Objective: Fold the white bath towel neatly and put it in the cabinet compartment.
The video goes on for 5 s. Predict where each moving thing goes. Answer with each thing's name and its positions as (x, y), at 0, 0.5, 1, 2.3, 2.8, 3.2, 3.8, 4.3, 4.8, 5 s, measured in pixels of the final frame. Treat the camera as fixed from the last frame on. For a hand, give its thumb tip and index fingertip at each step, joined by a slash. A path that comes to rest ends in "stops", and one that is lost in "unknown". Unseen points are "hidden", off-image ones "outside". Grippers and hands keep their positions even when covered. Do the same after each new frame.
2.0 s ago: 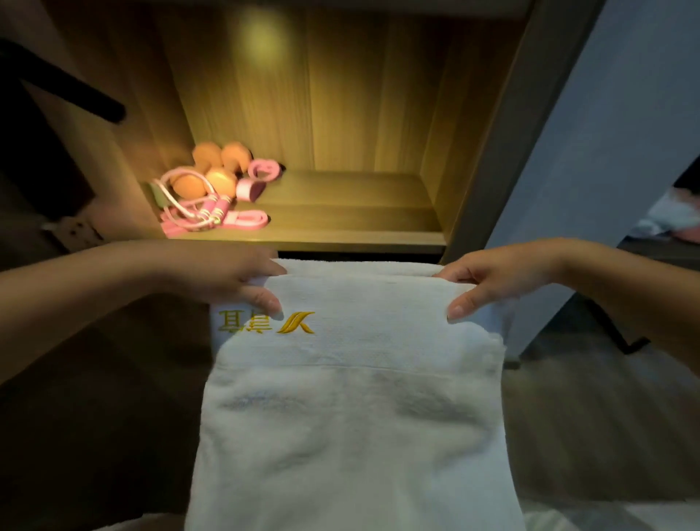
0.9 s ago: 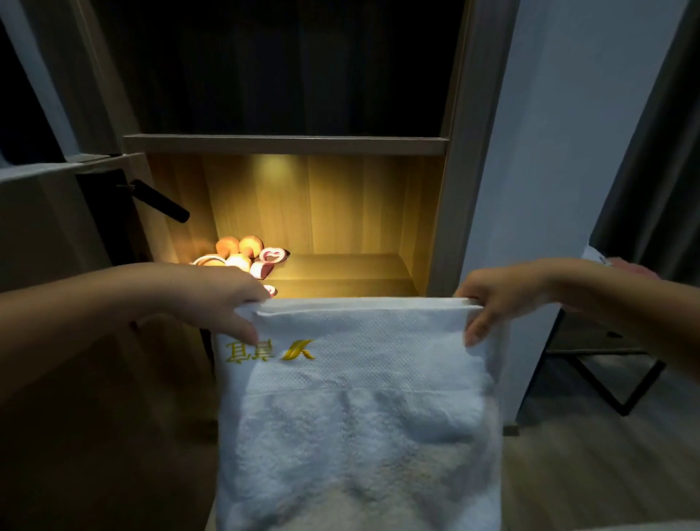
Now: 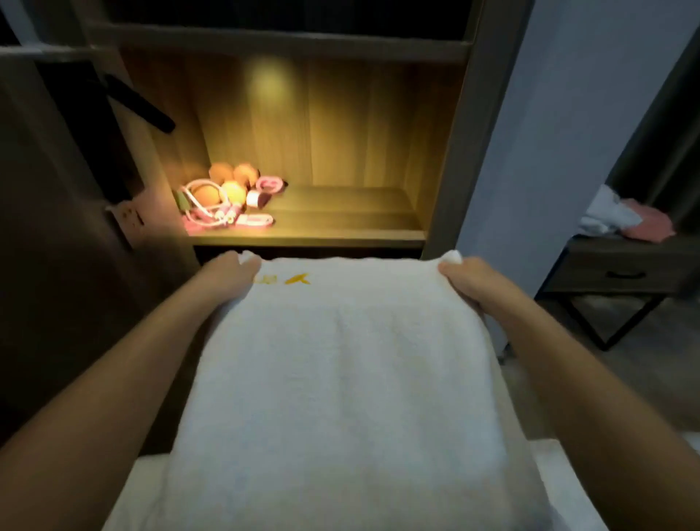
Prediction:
white bath towel with gold logo: (352, 383) (349, 413) (342, 407) (341, 391) stops
left hand: (254, 255)/(248, 268) (280, 332)/(263, 349) (277, 347)/(262, 366) (261, 379)/(253, 391) (253, 400)/(245, 411) (221, 443)/(223, 445) (268, 421)/(269, 390) (232, 460)/(247, 437) (247, 409)/(227, 421) (243, 428)/(223, 408)
right hand: (444, 257)/(454, 268) (411, 325)/(425, 340) (410, 340)/(415, 365) (424, 370)/(436, 394) (429, 389)/(444, 401) (305, 380)/(311, 355) (302, 380)/(304, 359) (302, 382)/(304, 361) (303, 381)/(305, 360) (328, 384)/(337, 362)

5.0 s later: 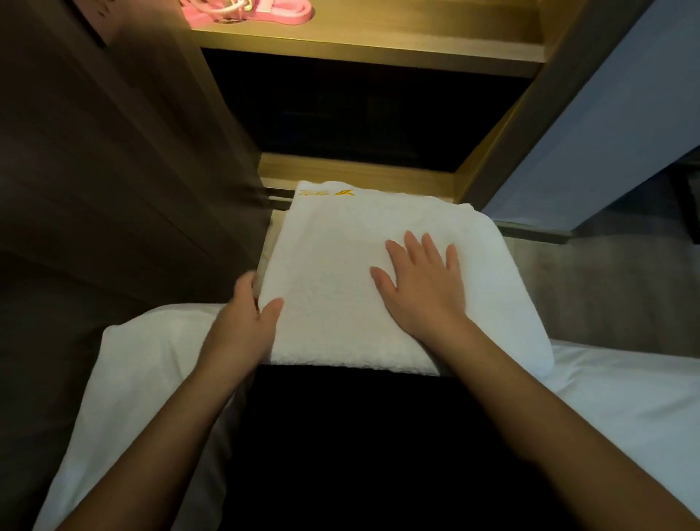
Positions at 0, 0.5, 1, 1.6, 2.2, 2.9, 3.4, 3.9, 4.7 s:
white bath towel with gold logo: (392, 276) (388, 278) (393, 277) (394, 278) (394, 276) (392, 279) (390, 285) (390, 283) (390, 308)
left hand: (278, 299)/(256, 274) (349, 268)/(342, 234) (351, 268)/(343, 236) (379, 359)/(398, 292) (335, 350)/(363, 302) (305, 331)/(320, 299) (285, 373)/(322, 317) (374, 272)/(366, 237) (299, 263)/(294, 284)
right hand: (376, 265)/(389, 237) (497, 298)/(517, 279) (518, 333)/(512, 335) (413, 374)/(413, 294) (443, 344)/(433, 290) (481, 360)/(481, 301) (490, 381)/(487, 314) (411, 275)/(430, 241) (496, 280)/(495, 305)

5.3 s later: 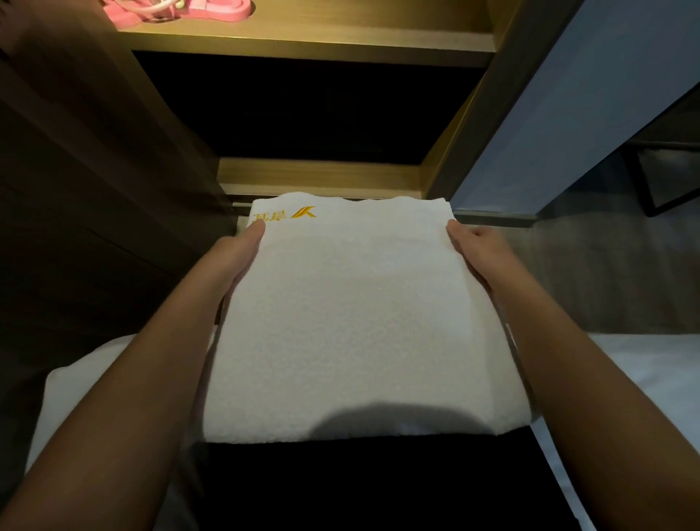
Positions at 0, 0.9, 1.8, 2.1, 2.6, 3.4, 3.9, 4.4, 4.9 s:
left hand: (261, 220)/(254, 247) (336, 242)/(318, 212) (431, 198)/(425, 195) (399, 216)/(396, 197) (329, 240)/(312, 210) (262, 237)/(251, 259) (268, 221)/(275, 243) (267, 211)/(262, 230) (255, 252)/(250, 269)
right hand: (450, 219)/(450, 241) (384, 250)/(400, 216) (431, 248)/(461, 226) (415, 254)/(440, 230) (399, 242)/(420, 217) (449, 237)/(452, 260) (438, 224)/(437, 247) (437, 215)/(442, 229) (457, 245)/(457, 266)

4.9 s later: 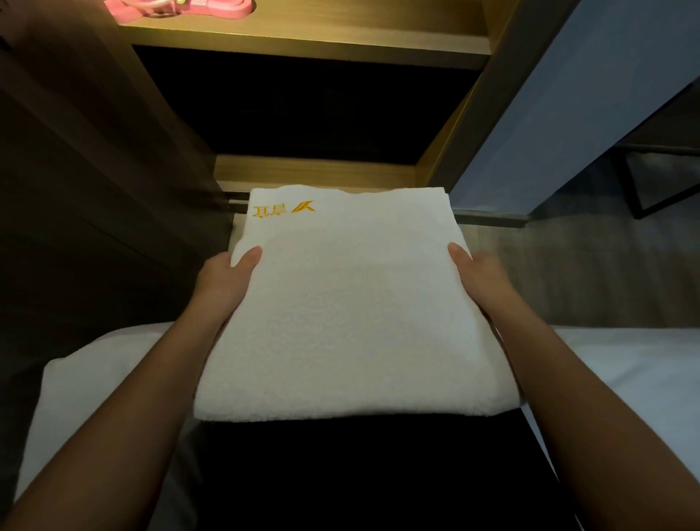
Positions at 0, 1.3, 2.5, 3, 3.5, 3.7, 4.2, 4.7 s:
white bath towel with gold logo: (354, 298) (357, 316) (363, 255) (357, 240) (359, 249) (357, 244) stops
left hand: (254, 246)/(250, 263) (284, 418)/(313, 336) (230, 183)/(219, 196) (228, 204)/(232, 222) (338, 226)/(329, 200) (332, 220)/(324, 194) (327, 303)/(334, 233) (296, 288)/(306, 229)
right hand: (453, 241)/(453, 261) (438, 411)/(415, 329) (487, 263)/(472, 249) (475, 204)/(469, 209) (385, 234)/(384, 205) (384, 227)/(384, 204) (379, 264)/(385, 227) (392, 264)/(389, 239)

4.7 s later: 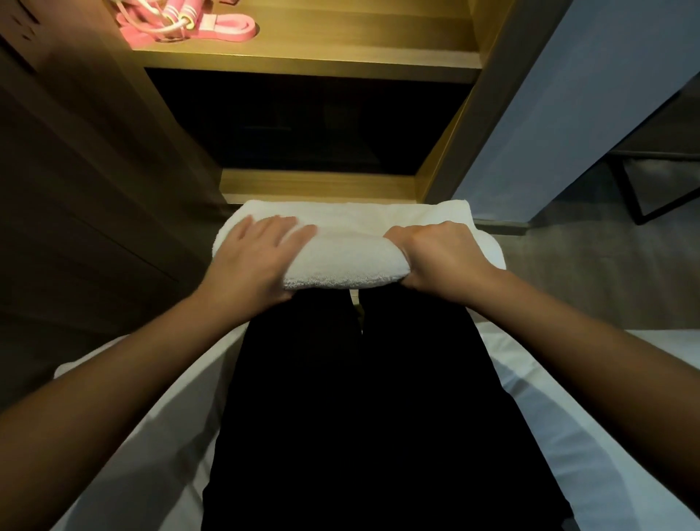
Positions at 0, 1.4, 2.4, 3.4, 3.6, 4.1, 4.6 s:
white bath towel with gold logo: (355, 243) (349, 240) (352, 244) (353, 256) (345, 252) (357, 265) (348, 270)
left hand: (297, 291)/(306, 234) (251, 281)/(245, 226) (330, 284)/(330, 244) (407, 243)/(400, 210) (393, 220)/(373, 204) (349, 199)/(337, 203) (307, 221)/(279, 209)
right hand: (389, 266)/(387, 242) (385, 272)/(382, 247) (428, 275)/(426, 244) (445, 220)/(442, 241) (429, 208)/(428, 210) (435, 223)/(456, 186) (389, 225)/(393, 205)

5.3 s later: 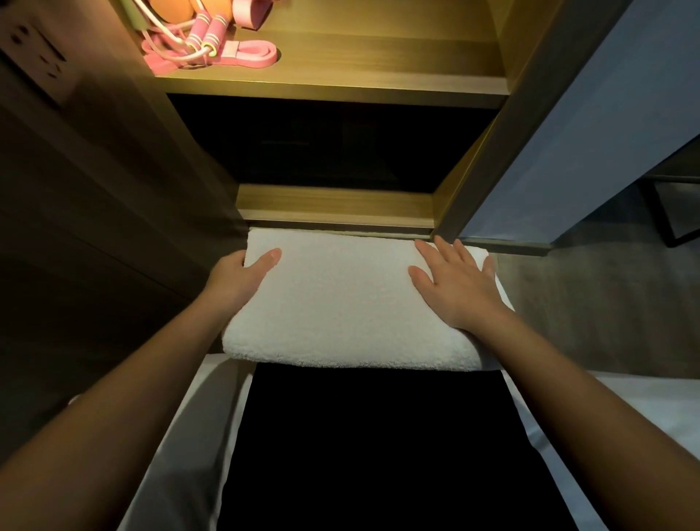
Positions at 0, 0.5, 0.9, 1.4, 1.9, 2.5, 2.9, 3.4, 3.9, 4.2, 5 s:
white bath towel with gold logo: (366, 300) (373, 304) (373, 304) (373, 300) (373, 308) (374, 309) (375, 314) (376, 287) (398, 109) outside (415, 32)
left hand: (276, 247)/(272, 264) (372, 278)/(365, 246) (301, 269)/(261, 252) (271, 276)/(267, 302) (378, 311)/(373, 268) (367, 307)/(365, 267) (338, 369)/(327, 291) (315, 317)/(321, 274) (348, 117)/(359, 73) outside (330, 61)/(351, 25)
right hand: (410, 265)/(416, 238) (402, 268)/(407, 243) (447, 275)/(471, 255) (474, 281)/(479, 294) (398, 301)/(396, 264) (396, 305)/(392, 267) (425, 368)/(431, 297) (437, 321)/(434, 275) (484, 141)/(468, 97) (484, 13)/outside (477, 79)/(466, 38)

